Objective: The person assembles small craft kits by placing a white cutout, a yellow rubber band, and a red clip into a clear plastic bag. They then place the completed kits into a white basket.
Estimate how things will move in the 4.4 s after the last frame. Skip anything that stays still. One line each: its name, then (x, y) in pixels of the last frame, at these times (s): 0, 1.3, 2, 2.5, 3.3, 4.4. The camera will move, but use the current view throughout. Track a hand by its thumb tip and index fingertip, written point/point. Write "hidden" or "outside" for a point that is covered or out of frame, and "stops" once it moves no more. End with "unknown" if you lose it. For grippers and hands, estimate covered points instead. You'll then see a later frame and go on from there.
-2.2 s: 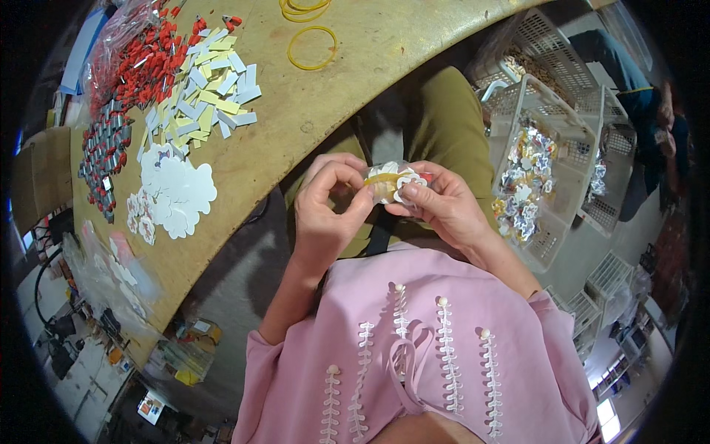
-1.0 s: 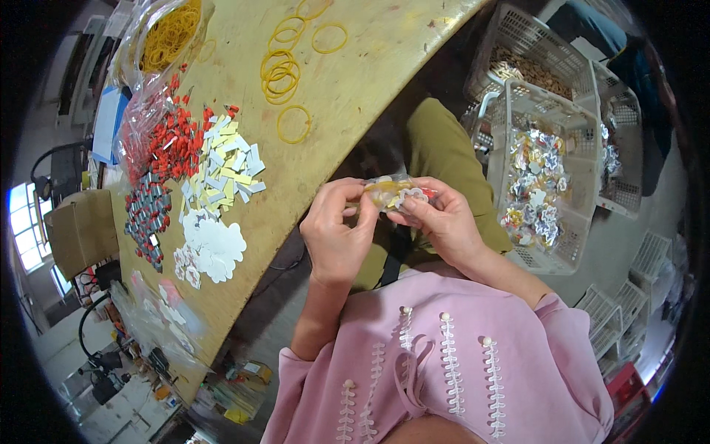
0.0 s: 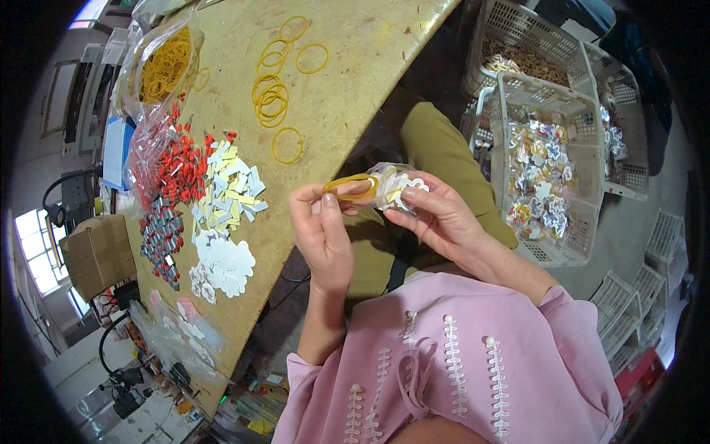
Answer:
clear zip bag of craft parts: (397, 188) (383, 188) (381, 217) (396, 216) hidden hidden
bunch of yellow rubber bands: (349, 186) (289, 137) stops
left hand: (331, 195)/(330, 187) (351, 202)/(352, 200) (353, 207)/(357, 211) (381, 222)/(376, 225) (395, 217)/(393, 220) (409, 194)/(436, 184)
right hand: (410, 186)/(398, 176) (407, 204)/(390, 153) (403, 188)/(398, 185) (409, 204)/(408, 200) (544, 184)/(552, 179) (487, 194)/(475, 187)

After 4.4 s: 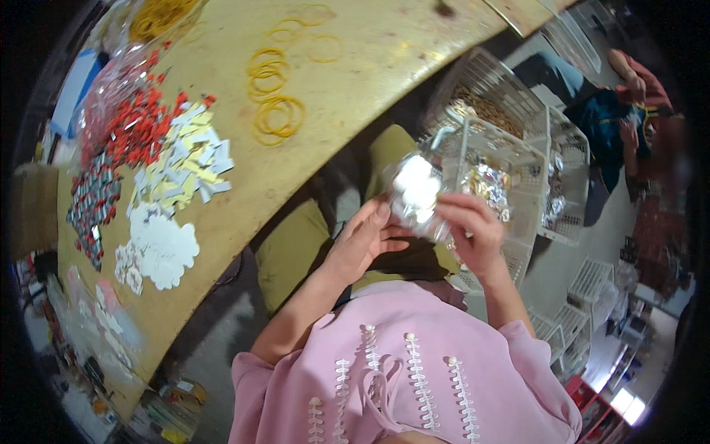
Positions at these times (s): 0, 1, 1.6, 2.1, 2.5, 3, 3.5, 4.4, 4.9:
clear zip bag of craft parts: (417, 194) (385, 218) (394, 211) (389, 218) (383, 222) (358, 211) (374, 230) (364, 227) (360, 224)
bunch of yellow rubber bands: hidden hidden (392, 210) (383, 211) (375, 212) (364, 214) (377, 227) (367, 220) (354, 225)
left hand: (379, 203)/(400, 199) (366, 203)/(378, 192) (375, 216)/(370, 199) (384, 237)/(387, 231) (367, 223)/(366, 220) (358, 235)/(365, 228) (354, 244)/(345, 235) (352, 233)/(346, 224) (334, 225)/(335, 220)
right hand: (449, 217)/(442, 207) (423, 249)/(423, 227) (403, 225)/(399, 229) (392, 225)/(396, 235) (383, 234)/(389, 241) (387, 233)/(371, 232) (385, 218)/(380, 215) (372, 227)/(369, 217) (376, 229)/(370, 214)

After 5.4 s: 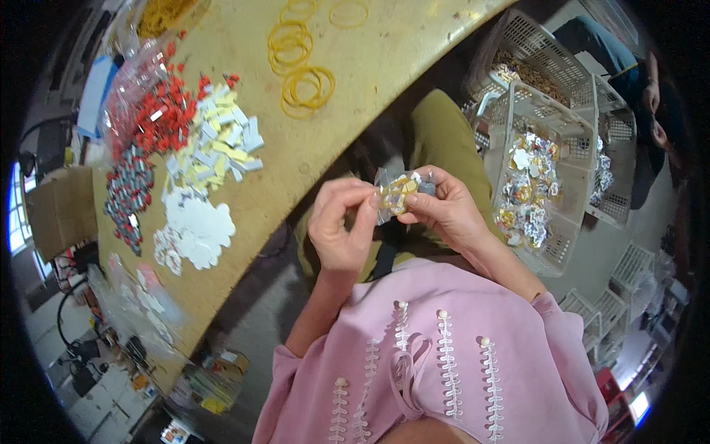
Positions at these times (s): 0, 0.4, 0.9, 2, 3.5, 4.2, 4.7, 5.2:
clear zip bag of craft parts: (399, 192) (372, 115) (353, 75) (354, 79) (400, 127) (373, 177) (410, 207) hidden
bunch of yellow rubber bands: (390, 194) (342, 109) (297, 37) (290, 45) stops
left hand: (372, 197)/(372, 193) (326, 100)/(322, 103) (266, 17)/(269, 19) (318, 52)/(315, 49) (354, 101)/(357, 114) (361, 169)/(358, 167) (386, 210)/(383, 211) (397, 212)/(397, 213)
right hand: (409, 195)/(406, 181) (384, 122)/(379, 102) (365, 78)/(364, 64) (366, 85)/(365, 66) (433, 96)/(421, 76) (399, 158)/(393, 155) (426, 196)/(424, 191) (610, 179)/(610, 170)

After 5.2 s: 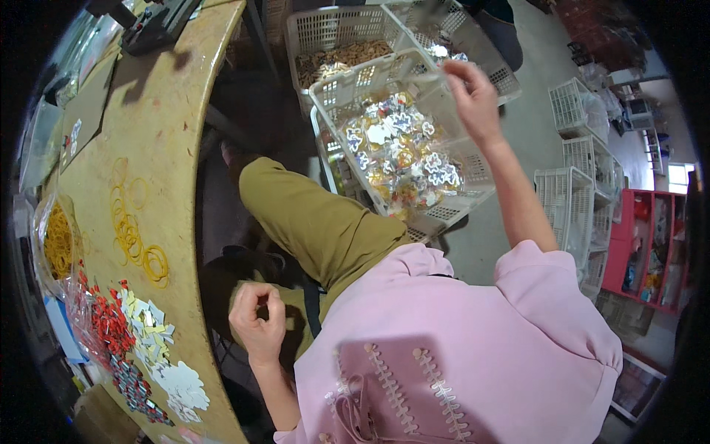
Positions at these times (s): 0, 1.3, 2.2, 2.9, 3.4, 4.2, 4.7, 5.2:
clear zip bag of craft parts: hidden (403, 147) (301, 272) (289, 286) (267, 274) (279, 294) (274, 279) (273, 277)
bunch of yellow rubber bands: hidden hidden (313, 262) hidden hidden (293, 284) (285, 266) (280, 262)
left hand: (273, 291)/(272, 293) (299, 270)/(299, 272) (292, 277)/(276, 275) (271, 283)/(264, 275) (271, 285)/(267, 284) (270, 309)/(263, 307) (280, 300)/(264, 301) (272, 289)/(257, 292)
right hand: (444, 82)/(438, 74) (409, 137)/(414, 142) (298, 228)/(304, 238) (281, 273)/(294, 276) (278, 285)/(290, 282) (274, 266)/(274, 282) (277, 270)/(280, 263) (273, 272)/(275, 268)

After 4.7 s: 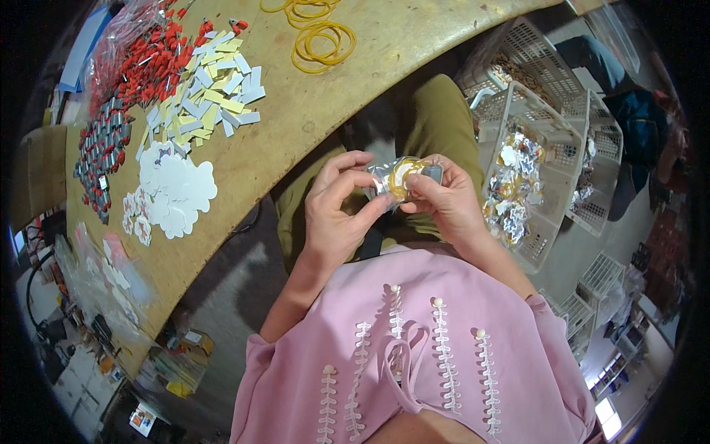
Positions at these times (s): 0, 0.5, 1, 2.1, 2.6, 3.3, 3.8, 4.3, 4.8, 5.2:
clear zip bag of craft parts: (402, 179) (402, 176) (401, 177) (427, 159) (430, 149) (461, 134) (458, 142) (452, 144) (448, 141) (401, 154)
bunch of yellow rubber bands: (404, 176) (402, 169) (401, 171) (371, 155) (323, 32) stops
left hand: (387, 200)/(374, 188) (386, 184)/(371, 173) (378, 179)/(373, 166) (349, 137)/(346, 130) (410, 177)/(387, 130) (385, 180)/(387, 164) (394, 211)/(390, 206) (375, 225)/(376, 218) (392, 198)/(390, 165) (376, 144)/(390, 147)
right hand: (412, 175)/(414, 172) (410, 173)/(408, 171) (407, 175)/(404, 174) (431, 160)/(427, 153) (442, 153)/(433, 141) (468, 143)/(462, 136) (467, 152)/(462, 146) (460, 151)/(456, 146) (460, 146)/(455, 140) (443, 162)/(423, 153)

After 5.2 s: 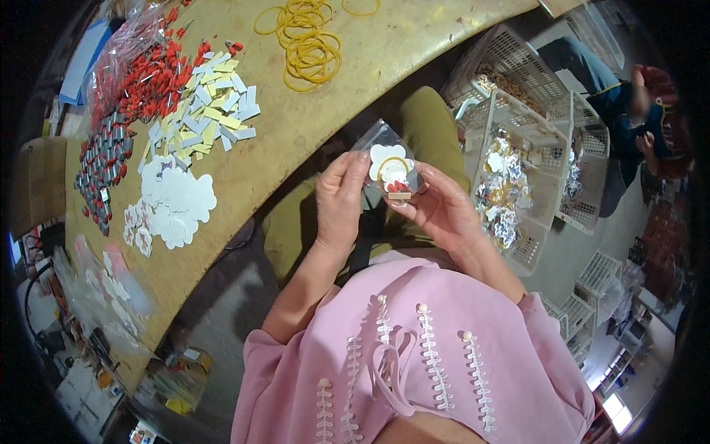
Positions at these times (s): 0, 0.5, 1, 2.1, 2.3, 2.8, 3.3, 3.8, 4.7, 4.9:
clear zip bag of craft parts: (387, 164) (387, 172) (394, 187) (508, 168) (582, 185) hidden hidden hidden hidden hidden
clear zip bag of craft parts: hidden hidden hidden hidden hidden (458, 224) (452, 175) (400, 203) (401, 191) (397, 182)
left hand: (364, 157)/(377, 159) (354, 158)/(372, 155) (372, 169)/(386, 168) (389, 199)/(388, 199) (380, 189)/(379, 193) (383, 194)/(383, 195) (431, 183)/(422, 159) (392, 198)/(394, 188) (408, 209)/(398, 201) (393, 201)/(398, 199)
right hand: (428, 170)/(408, 163) (412, 197)/(404, 174) (417, 189)/(415, 165) (528, 169)/(525, 166) (592, 190)/(593, 183) (458, 199)/(460, 202) (477, 176)/(475, 172) (427, 189)/(424, 195) (399, 193)/(408, 205) (398, 191)/(407, 206)

